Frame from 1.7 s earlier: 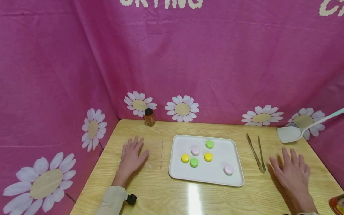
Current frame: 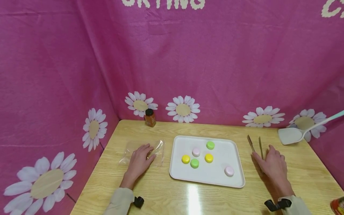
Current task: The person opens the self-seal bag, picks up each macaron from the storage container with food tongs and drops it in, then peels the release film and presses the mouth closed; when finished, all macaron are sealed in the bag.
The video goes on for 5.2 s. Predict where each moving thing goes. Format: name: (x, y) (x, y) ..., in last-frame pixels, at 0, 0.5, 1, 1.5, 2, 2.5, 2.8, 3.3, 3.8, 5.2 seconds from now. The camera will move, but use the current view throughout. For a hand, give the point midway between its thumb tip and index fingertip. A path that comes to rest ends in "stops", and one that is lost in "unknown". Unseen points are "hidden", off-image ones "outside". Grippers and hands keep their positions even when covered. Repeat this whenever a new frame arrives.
clear self-seal bag: (145, 152) (147, 150) (145, 145) (144, 144) (146, 144) (147, 145) (148, 146) stops
metal food tongs: (258, 152) (258, 151) (258, 149) (257, 149) (258, 150) (256, 164) (254, 177) (247, 180) (242, 179) (245, 173)
pink macaron: (230, 171) (230, 171) (230, 171) (230, 171) (230, 171) (230, 171) (230, 171) (230, 171) (230, 171) (231, 162)
left hand: (158, 149) (160, 148) (161, 145) (158, 141) stops
right hand: (260, 148) (258, 150) (259, 152) (258, 152) (259, 151) (255, 164) (254, 178) (248, 182) (246, 181) (248, 175)

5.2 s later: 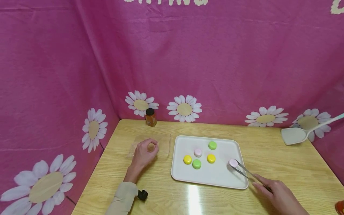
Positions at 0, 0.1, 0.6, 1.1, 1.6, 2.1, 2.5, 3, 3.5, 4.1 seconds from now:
metal food tongs: (248, 174) (250, 172) (244, 154) (218, 149) (190, 150) (177, 150) (170, 150) (168, 150) (166, 150) (162, 148)
pink macaron: (233, 163) (234, 160) (228, 144) (202, 140) (177, 146) (165, 149) (156, 150) hidden hidden hidden
right hand: (251, 176) (251, 172) (246, 156) (220, 150) (196, 151) (183, 151) (177, 152) (173, 149) (170, 149) (165, 151)

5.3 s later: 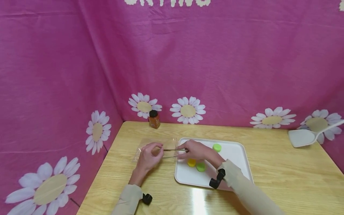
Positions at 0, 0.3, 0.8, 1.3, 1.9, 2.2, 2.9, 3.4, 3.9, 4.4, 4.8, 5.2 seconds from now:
metal food tongs: (174, 152) (183, 154) (208, 155) (228, 154) (235, 160) (234, 163) (232, 167) (233, 167) (235, 157) (220, 151) (199, 149) (179, 149)
yellow macaron: (216, 161) (216, 161) (216, 161) (216, 161) (216, 161) (216, 161) (216, 160) (217, 160) (220, 150) (204, 142) (183, 144) (165, 147)
right hand: (178, 153) (187, 153) (211, 155) (230, 156) (238, 161) (237, 163) (234, 167) (235, 167) (240, 159) (224, 151) (204, 150) (185, 151)

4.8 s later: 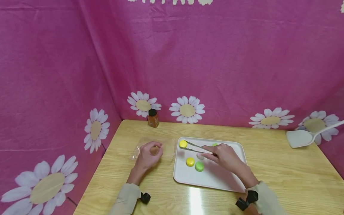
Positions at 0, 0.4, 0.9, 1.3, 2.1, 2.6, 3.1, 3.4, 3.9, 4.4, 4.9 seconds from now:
metal food tongs: (198, 149) (178, 149) (168, 148) (166, 147) (161, 144) (164, 146) (175, 149) (188, 151) (212, 153) (230, 155) (229, 156)
yellow macaron: (183, 144) (165, 147) (156, 147) (150, 143) stops
right hand: (203, 150) (184, 151) (176, 150) (170, 148) (164, 145) (171, 147) (182, 149) (193, 153) (218, 155) (233, 156) (232, 157)

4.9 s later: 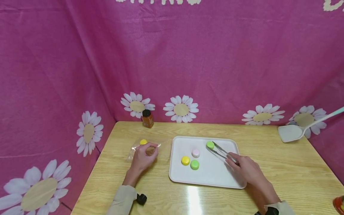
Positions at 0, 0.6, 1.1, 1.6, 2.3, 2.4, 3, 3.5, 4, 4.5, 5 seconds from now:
metal food tongs: (224, 153) (222, 153) (222, 153) (221, 153) (194, 151) (191, 151) (179, 153) (165, 152) (163, 152) stops
green macaron: (210, 145) (210, 145) (210, 145) (208, 145) (180, 144) (176, 144) (165, 149) (151, 150) (149, 151) stops
right hand: (226, 154) (226, 156) (226, 155) (225, 154) (198, 151) (195, 151) (184, 154) (171, 152) (166, 150) stops

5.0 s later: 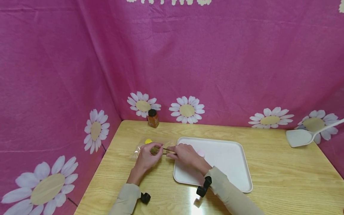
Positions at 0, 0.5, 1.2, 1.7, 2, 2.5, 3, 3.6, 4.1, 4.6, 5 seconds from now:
metal food tongs: (166, 152) (168, 151) (174, 151) (189, 153) (201, 153) (213, 156) (214, 159) stops
right hand: (170, 153) (170, 150) (179, 151) (194, 153) (204, 154) (216, 156) (218, 159) stops

